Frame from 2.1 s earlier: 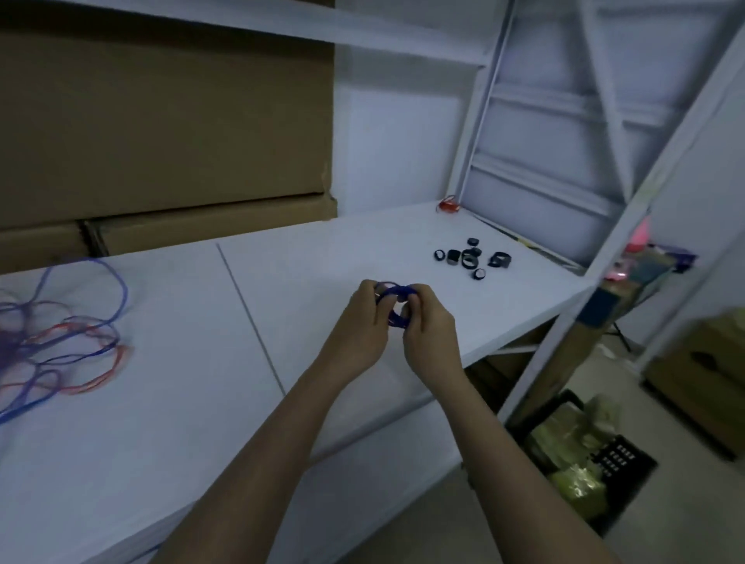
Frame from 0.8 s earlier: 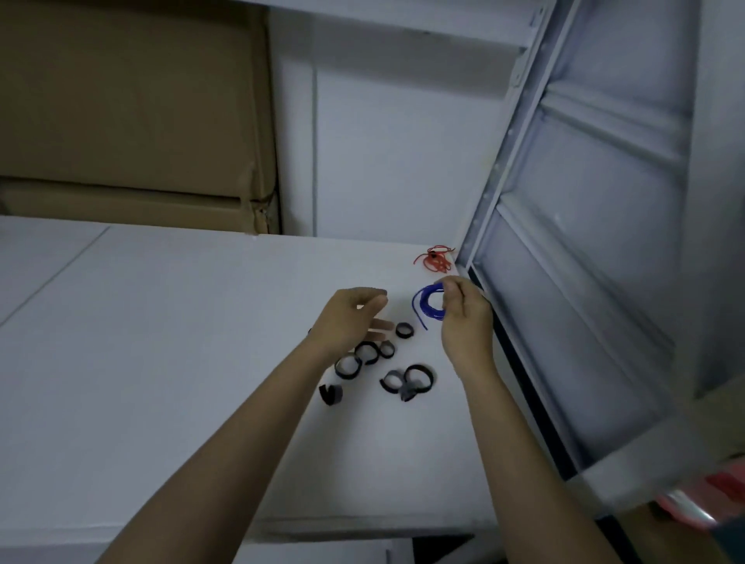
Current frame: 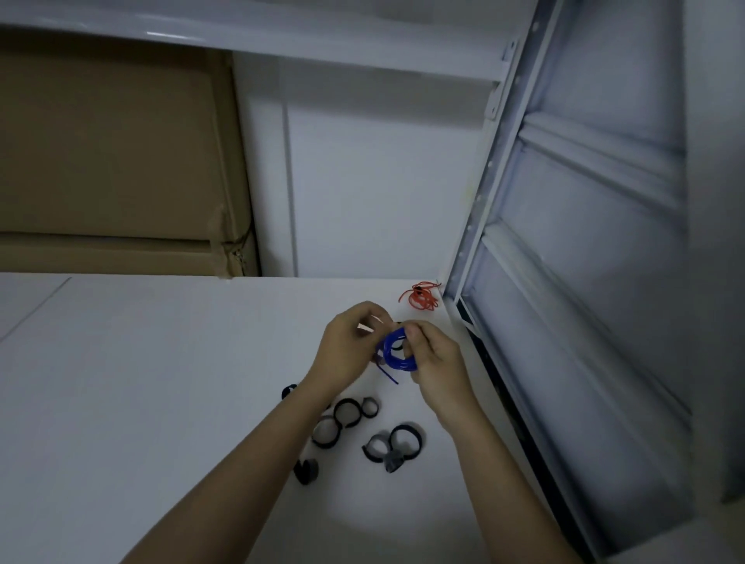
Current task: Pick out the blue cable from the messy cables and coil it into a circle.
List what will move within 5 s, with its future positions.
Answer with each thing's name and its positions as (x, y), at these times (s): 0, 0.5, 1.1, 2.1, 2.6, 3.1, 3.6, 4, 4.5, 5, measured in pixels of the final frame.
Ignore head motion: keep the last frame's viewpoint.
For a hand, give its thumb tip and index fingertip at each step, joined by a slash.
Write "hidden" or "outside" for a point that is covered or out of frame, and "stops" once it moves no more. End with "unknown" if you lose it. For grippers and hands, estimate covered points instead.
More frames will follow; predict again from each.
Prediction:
small coiled blue cable: (399, 350) (393, 342) (389, 325) (378, 323) (378, 322) (372, 316) (371, 325) (371, 325) (365, 332) (367, 332)
black velcro strap: (380, 329) (370, 298) (371, 293) (382, 295) (380, 291) (383, 288) (389, 286) (373, 297) (369, 307) (373, 309)
left hand: (386, 325)/(389, 328) (362, 299)/(362, 304) (370, 290)/(364, 279) (362, 294)/(386, 276) (366, 295)/(393, 270) (371, 298)/(387, 281) (367, 301)/(377, 293) (360, 294)/(368, 299) (354, 303)/(373, 301) (363, 301)/(365, 294)
right hand: (409, 325)/(391, 331) (398, 314)/(377, 327) (400, 299)/(380, 304) (390, 303)/(383, 279) (386, 297)/(384, 281) (385, 293)/(378, 283) (393, 283)/(381, 283) (389, 298)/(368, 295) (374, 316)/(367, 300) (376, 316)/(379, 301)

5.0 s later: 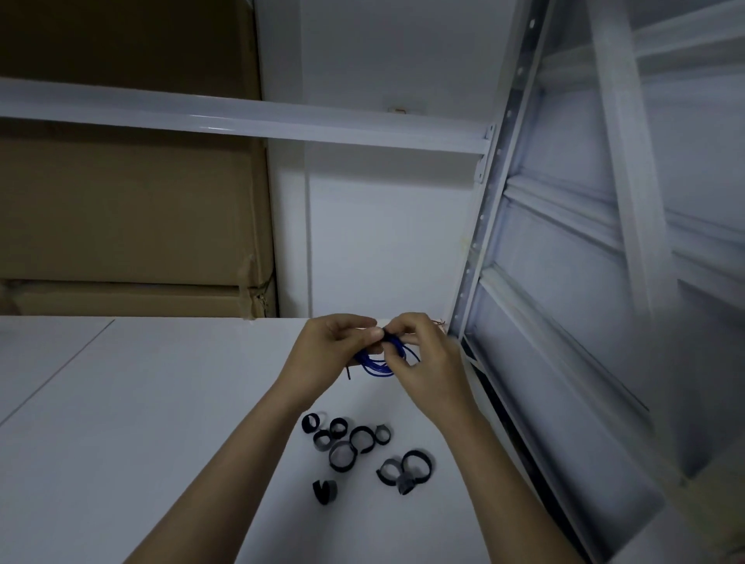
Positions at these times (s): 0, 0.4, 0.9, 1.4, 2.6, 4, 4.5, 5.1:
small coiled blue cable: (381, 357) (394, 345) (423, 368) (429, 361) hidden hidden hidden hidden
black velcro strap: (385, 336) (400, 329) (418, 347) (432, 361) hidden hidden hidden hidden
left hand: (377, 331)/(378, 326) (394, 327)/(398, 323) (391, 334)/(391, 331) (372, 336)/(371, 331) outside outside outside outside
right hand: (388, 343)/(391, 329) (406, 341)/(401, 326) (427, 355)/(446, 348) (417, 360)/(443, 346) outside outside outside outside

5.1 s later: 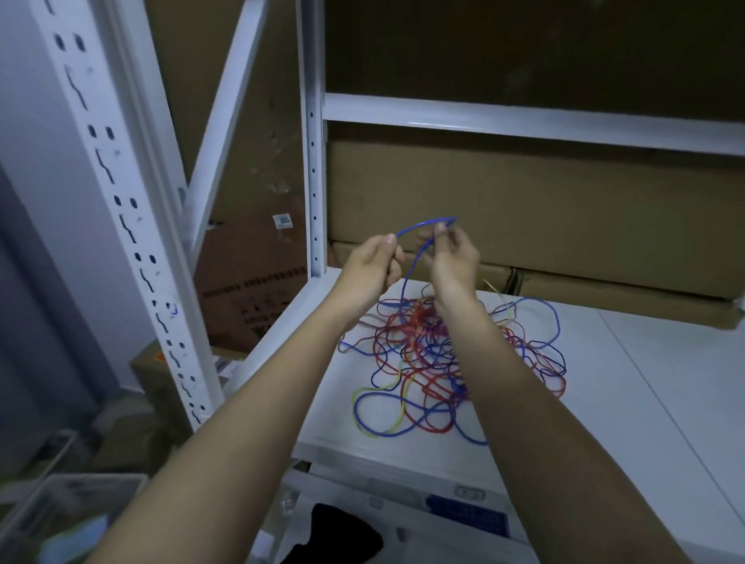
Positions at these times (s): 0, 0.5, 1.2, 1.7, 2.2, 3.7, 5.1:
long blue cable: (424, 224) (382, 210) (395, 255) (390, 242) (397, 223) (298, 338) (330, 258)
left hand: (390, 233)/(400, 258) (383, 209)/(396, 216) (392, 243)/(404, 256) (387, 241)/(392, 255) (372, 224)/(383, 236) (273, 302)/(296, 298) (315, 226)/(334, 244)
right hand: (435, 231)/(422, 233) (390, 264)/(378, 271) (407, 251)/(398, 248) (397, 241)/(400, 254) (412, 255)/(404, 262) (336, 414)/(342, 423) (360, 337)/(352, 341)

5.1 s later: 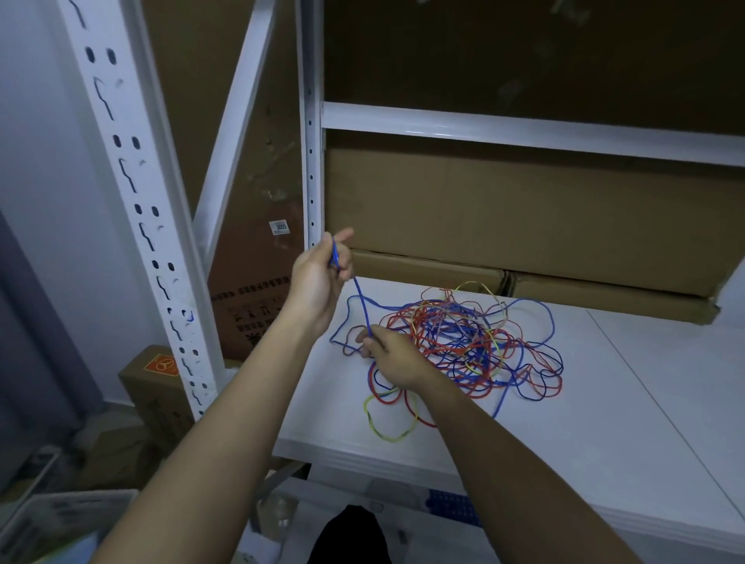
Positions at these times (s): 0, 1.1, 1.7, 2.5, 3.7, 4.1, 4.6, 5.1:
long blue cable: (341, 263) (389, 236) (418, 176) (410, 145) (351, 333) (347, 334) (369, 374) (375, 342)
left hand: (329, 232)/(349, 250) (378, 225)/(384, 250) (395, 180)/(408, 207) (382, 149)/(393, 179) (345, 324)/(354, 358) (350, 322)/(367, 323) (373, 353)/(377, 392) (374, 326)/(390, 362)
right hand: (370, 340)/(361, 344) (411, 299)/(418, 316) (471, 165)/(457, 182) (473, 142)/(452, 152) (381, 340)/(389, 348) (361, 420)/(363, 414) (391, 351)/(398, 350) (399, 323)/(390, 320)

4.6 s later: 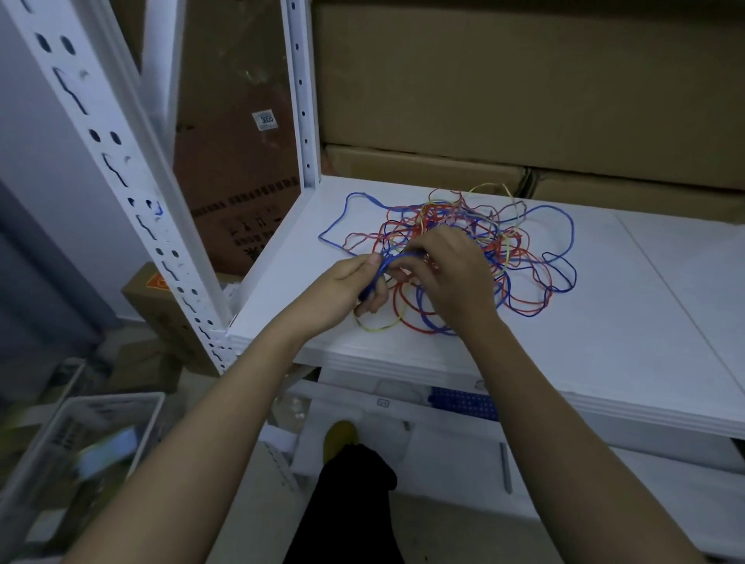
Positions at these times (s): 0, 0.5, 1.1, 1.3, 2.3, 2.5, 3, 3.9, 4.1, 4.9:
long blue cable: (376, 274) (382, 239) (398, 187) (396, 171) (369, 103) (349, 159) (369, 295) (364, 258) (383, 214) (428, 51)
left hand: (380, 250)/(386, 293) (382, 217)/(400, 259) (390, 159)/(409, 195) (382, 143)/(404, 181) (342, 52)/(376, 95) (334, 115)/(371, 124) (370, 286)/(363, 309) (349, 237)/(370, 259) (369, 208)/(384, 233) (398, 73)/(417, 105)
right hand: (401, 249)/(408, 248) (410, 217)/(398, 216) (429, 225)/(432, 222) (425, 211)/(419, 214) (404, 155)/(400, 192) (358, 239)/(356, 266) (399, 314)/(389, 308) (436, 267)/(434, 264) (461, 211)/(457, 217) (495, 51)/(479, 65)

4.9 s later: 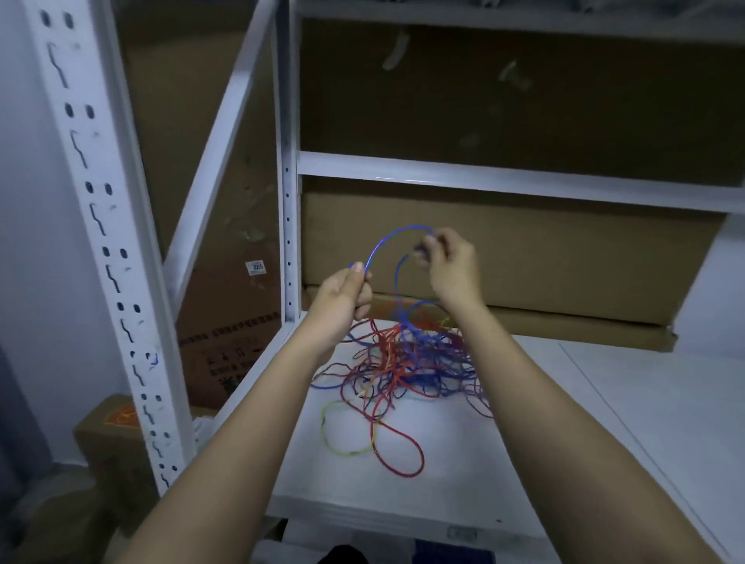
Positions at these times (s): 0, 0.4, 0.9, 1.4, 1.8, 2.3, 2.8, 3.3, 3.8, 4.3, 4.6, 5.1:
long blue cable: (378, 248) (365, 334) (318, 415) (318, 438) (361, 440) (331, 350) (338, 322) (353, 260) (333, 268) (247, 335) (187, 385) (285, 425)
left hand: (357, 262)/(370, 284) (353, 317)/(377, 348) (315, 394)/(340, 397) (341, 444)/(333, 457) (379, 435)/(359, 469) (321, 329)/(325, 368) (320, 298)/(336, 323) (331, 271)/(348, 298) (310, 252)/(333, 278) (193, 311)/(214, 334) (164, 357)/(192, 357) (313, 422)/(318, 440)
right hand: (426, 245)/(416, 254) (381, 304)/(371, 308) (334, 498)/(327, 480) (382, 445)/(376, 443) (397, 423)/(386, 410) (419, 402)/(413, 376) (412, 389)/(434, 402) (451, 235)/(448, 239) (435, 229)/(425, 232) (352, 330)/(357, 339) (300, 459)/(304, 462) (343, 489)/(340, 486)

